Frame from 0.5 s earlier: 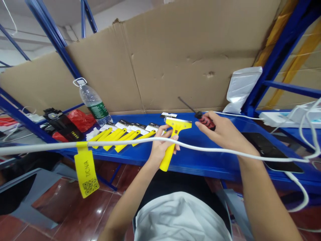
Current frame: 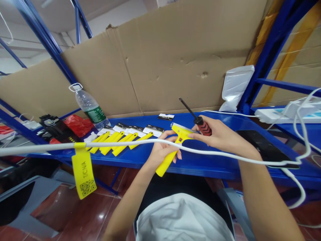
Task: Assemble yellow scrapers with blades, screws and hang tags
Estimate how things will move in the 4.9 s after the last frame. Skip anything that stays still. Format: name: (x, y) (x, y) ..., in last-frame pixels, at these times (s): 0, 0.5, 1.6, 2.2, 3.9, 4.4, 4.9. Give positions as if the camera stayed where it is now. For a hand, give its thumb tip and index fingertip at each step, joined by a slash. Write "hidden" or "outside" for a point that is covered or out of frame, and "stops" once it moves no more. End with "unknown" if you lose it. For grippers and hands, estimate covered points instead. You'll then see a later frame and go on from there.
yellow scraper: (176, 145) (183, 136) (213, 122) (208, 123) (209, 122) (211, 120) (227, 102)
red and black screwdriver: (198, 120) hidden (269, 94) (259, 96) (262, 95) (269, 94) (308, 94)
black and white cardboard hang tag: (166, 117) (166, 117) (181, 123) (188, 126) (188, 119) (190, 119) (188, 110)
left hand: (182, 146)/(176, 134) (180, 141)/(181, 137) (183, 127)/(183, 122) (188, 129)/(187, 121) (186, 121)/(190, 119) (192, 117)/(191, 121) (189, 112)/(190, 104)

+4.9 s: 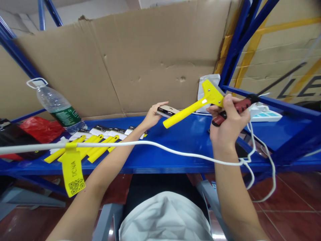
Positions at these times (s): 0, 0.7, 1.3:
yellow scraper: (199, 105) (210, 99) (198, 105)
red and black screwdriver: (251, 100) (267, 106) (251, 102)
left hand: (169, 113)/(170, 106) (165, 114)/(169, 118) (173, 123)/(174, 112)
right hand: (224, 93)/(224, 100) (243, 94)/(242, 103) (224, 94)/(229, 101)

